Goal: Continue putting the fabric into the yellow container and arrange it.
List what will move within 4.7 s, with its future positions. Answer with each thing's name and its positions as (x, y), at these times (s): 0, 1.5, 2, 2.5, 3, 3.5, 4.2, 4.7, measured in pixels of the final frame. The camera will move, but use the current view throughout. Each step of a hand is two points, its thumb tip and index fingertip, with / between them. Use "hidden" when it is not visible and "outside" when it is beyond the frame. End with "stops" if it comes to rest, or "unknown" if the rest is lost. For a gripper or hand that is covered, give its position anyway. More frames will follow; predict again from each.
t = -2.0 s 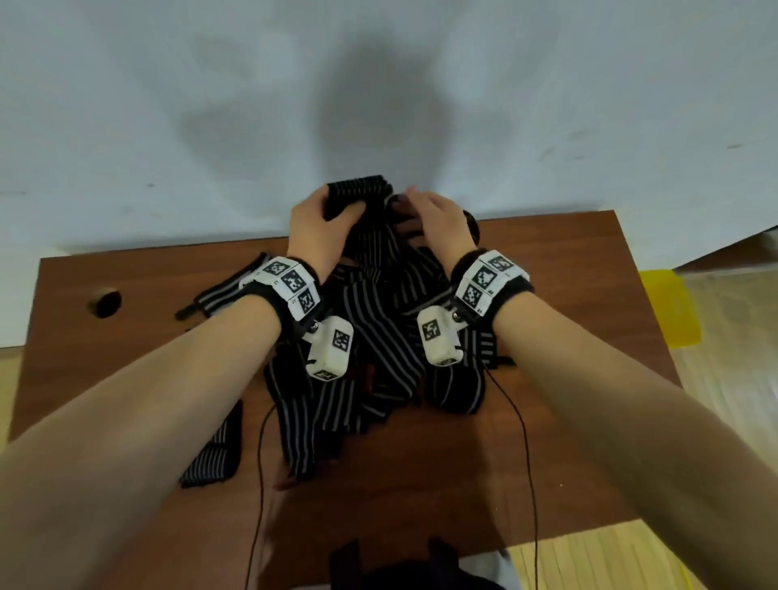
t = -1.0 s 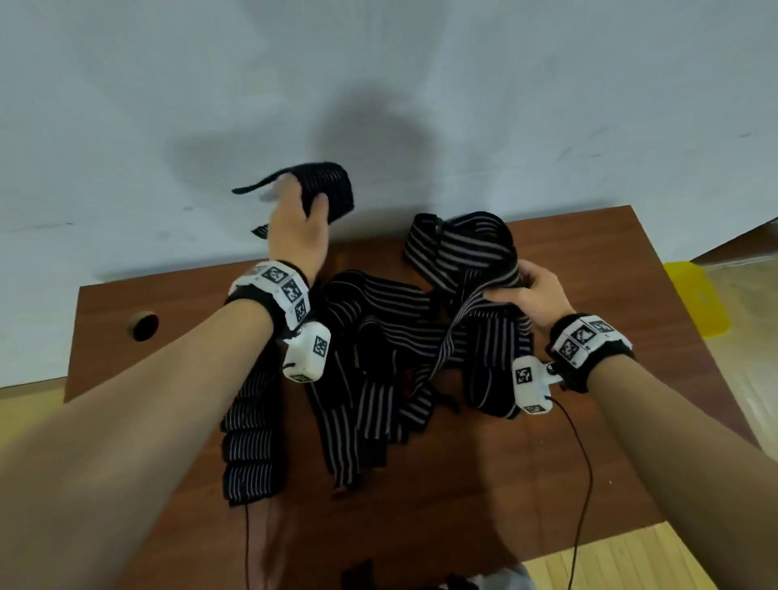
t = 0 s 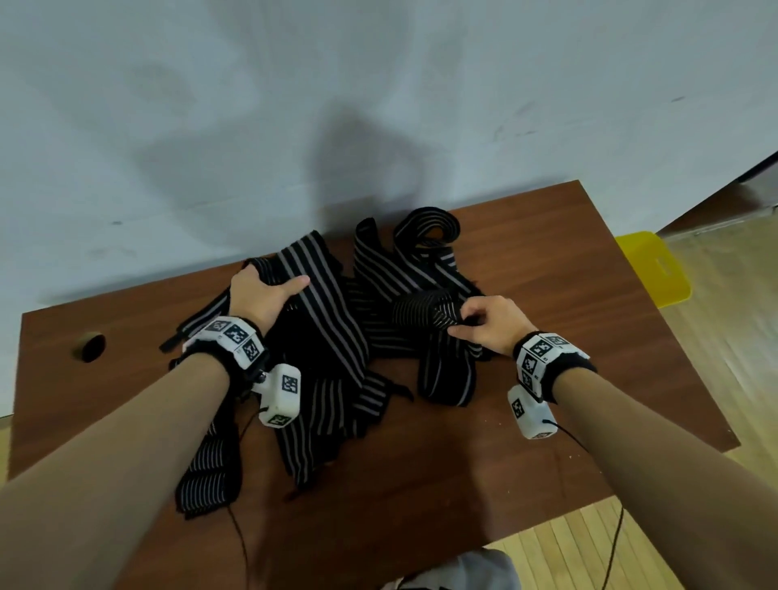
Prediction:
black elastic wrap with thin grey stripes: (267, 277) (307, 299) (269, 289) (309, 291) (289, 377) (265, 355) (327, 381) (350, 355)
left hand: (307, 272)/(258, 264) (294, 266)/(293, 276) (216, 251)/(220, 263) (324, 302)/(315, 285) (269, 334)/(290, 347) (230, 340)/(229, 293) (297, 346)/(292, 316) (297, 345)/(304, 314)
right hand: (447, 328)/(465, 327) (464, 314)/(456, 317) (427, 315)/(461, 290) (320, 337)/(346, 261) (303, 412)/(295, 380) (316, 382)/(343, 367) (377, 376)/(368, 347) (374, 356)/(374, 296)

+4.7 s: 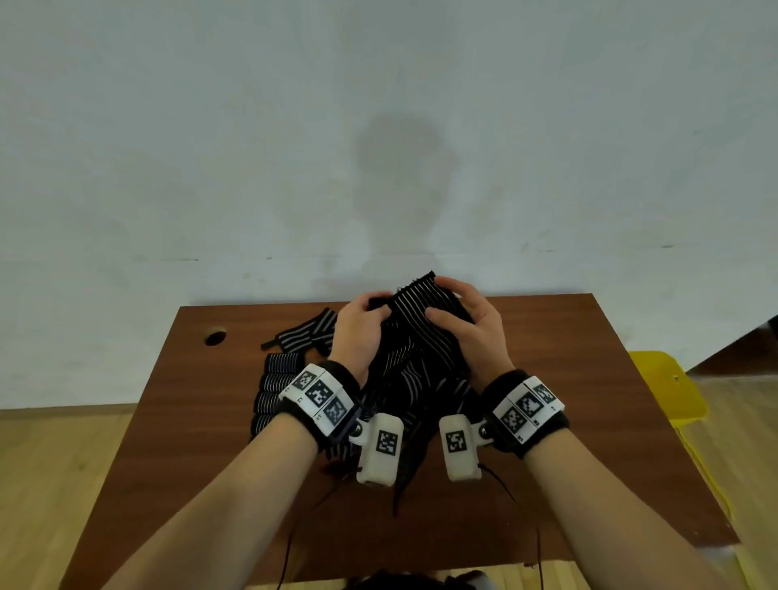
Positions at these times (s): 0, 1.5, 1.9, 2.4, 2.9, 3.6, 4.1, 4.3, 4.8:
black elastic wrap with thin grey stripes: (416, 316) (372, 334) (414, 293) (376, 315) (386, 349) (389, 335) (394, 338) (395, 340) (400, 343)
left hand: (389, 308)/(395, 294) (286, 287)/(273, 281) (283, 298)/(290, 292) (341, 282)/(345, 278) (364, 290)/(382, 289) (359, 290)/(386, 297) (387, 301)/(396, 302) (389, 307)/(396, 303) (391, 313)/(400, 305)
right hand: (430, 313)/(435, 284) (473, 366)/(472, 360) (569, 302)/(570, 287) (417, 323)/(413, 313) (398, 306)/(402, 300) (401, 297)/(412, 311) (406, 300)/(416, 303) (410, 301)/(424, 291) (419, 306)/(421, 293)

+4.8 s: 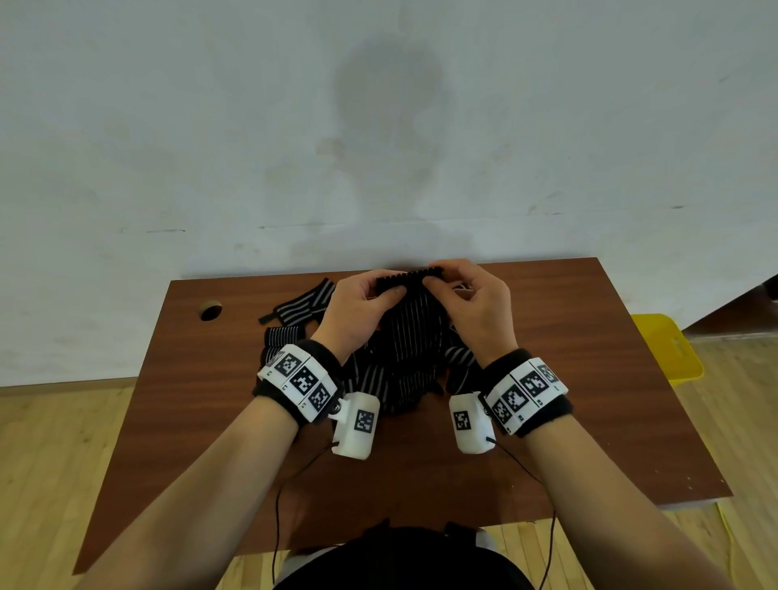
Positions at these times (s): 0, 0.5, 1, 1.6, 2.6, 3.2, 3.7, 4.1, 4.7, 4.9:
black elastic wrap with thin grey stripes: (411, 319) (402, 309) (407, 301) (402, 295) (397, 316) (396, 326) (401, 330) (403, 335) (412, 334) (413, 334)
left hand: (401, 287)/(409, 279) (387, 263)/(393, 256) (390, 256)/(399, 251) (377, 252)/(388, 244) (386, 276)/(392, 289) (385, 300)/(392, 294) (394, 303)/(395, 307) (398, 302)/(404, 313) (400, 313)/(400, 307) (398, 306)/(396, 297)
right hand: (430, 279)/(432, 264) (414, 320)/(420, 303) (410, 326)/(406, 323) (406, 344)/(413, 331) (414, 291)/(413, 278) (414, 313)/(410, 294) (417, 316)/(415, 304) (421, 321)/(418, 309) (428, 316)/(422, 312) (427, 314)/(424, 305)

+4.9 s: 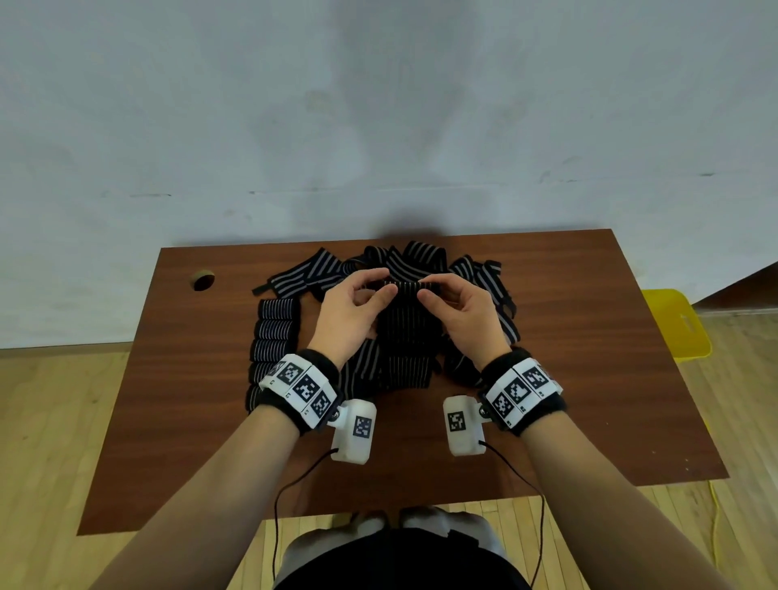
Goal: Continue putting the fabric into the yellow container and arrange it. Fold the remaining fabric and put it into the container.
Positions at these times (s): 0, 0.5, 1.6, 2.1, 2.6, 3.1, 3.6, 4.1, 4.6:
black elastic wrap with thin grey stripes: (407, 316) (406, 327) (392, 335) (396, 338) (397, 333) (395, 333) (404, 347) (398, 353) (397, 358)
left hand: (392, 286)/(390, 275) (393, 296)/(404, 302) (378, 299)/(383, 304) (388, 312)/(380, 288) (381, 320)/(382, 295) (392, 328)/(390, 312) (399, 340)/(392, 312) (387, 318)/(393, 315) (386, 341)/(387, 331)
right hand: (423, 294)/(420, 285) (425, 312)/(421, 297) (410, 319)/(408, 304) (411, 315)/(406, 310) (410, 329)/(409, 307) (416, 338)/(413, 317) (418, 326)/(417, 311) (410, 331)/(416, 311) (406, 345)/(407, 327)

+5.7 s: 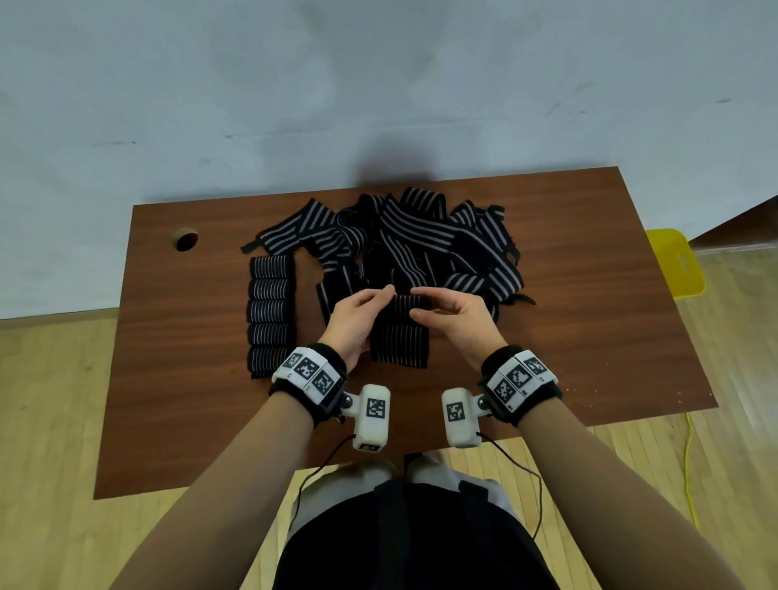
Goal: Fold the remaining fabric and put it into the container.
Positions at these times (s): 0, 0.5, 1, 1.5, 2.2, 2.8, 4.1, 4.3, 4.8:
black elastic wrap with thin grey stripes: (401, 322) (402, 331) (390, 320) (392, 306) (333, 365) (281, 392) (288, 394) stops
left hand: (390, 287)/(400, 294) (391, 304)/(396, 297) (377, 298)/(386, 294) (373, 301)/(371, 288) (323, 371)/(320, 352) (268, 388)/(262, 386) (364, 255)/(371, 253) (381, 230)/(387, 230) (399, 248)/(403, 249)
right hand: (414, 315)/(412, 292) (417, 307)/(408, 315) (405, 318)/(400, 301) (408, 301)/(404, 294) (340, 364)/(342, 352) (291, 396)/(305, 387) (415, 288)/(408, 287) (450, 269)/(447, 257) (459, 233)/(470, 227)

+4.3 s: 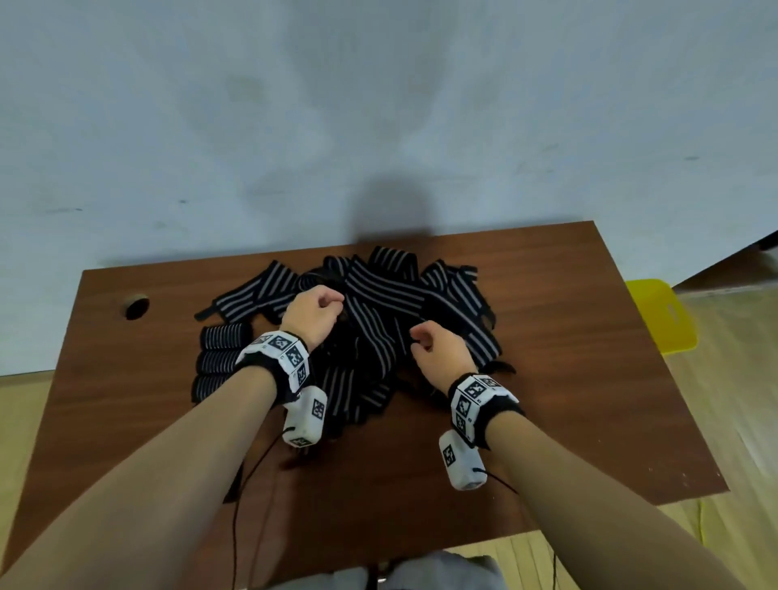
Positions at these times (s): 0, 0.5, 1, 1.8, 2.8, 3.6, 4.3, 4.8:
black elastic wrap with wide grey stripes: (407, 296) (409, 288) (425, 276) (391, 265) (385, 231) (426, 249) (373, 225) (386, 194)
left hand: (338, 299)/(345, 298) (360, 317)/(364, 318) (414, 300)/(395, 299) (361, 237)/(374, 252) (381, 201)/(376, 199) (416, 271)/(420, 232) (347, 207)/(344, 223) (362, 180)/(367, 188)
right hand: (416, 340)/(413, 326) (425, 299)/(439, 291) (434, 255)/(433, 255) (400, 270)/(399, 259) (440, 210)/(428, 225) (441, 216)/(445, 225) (413, 320)/(419, 308) (404, 251)/(406, 253)

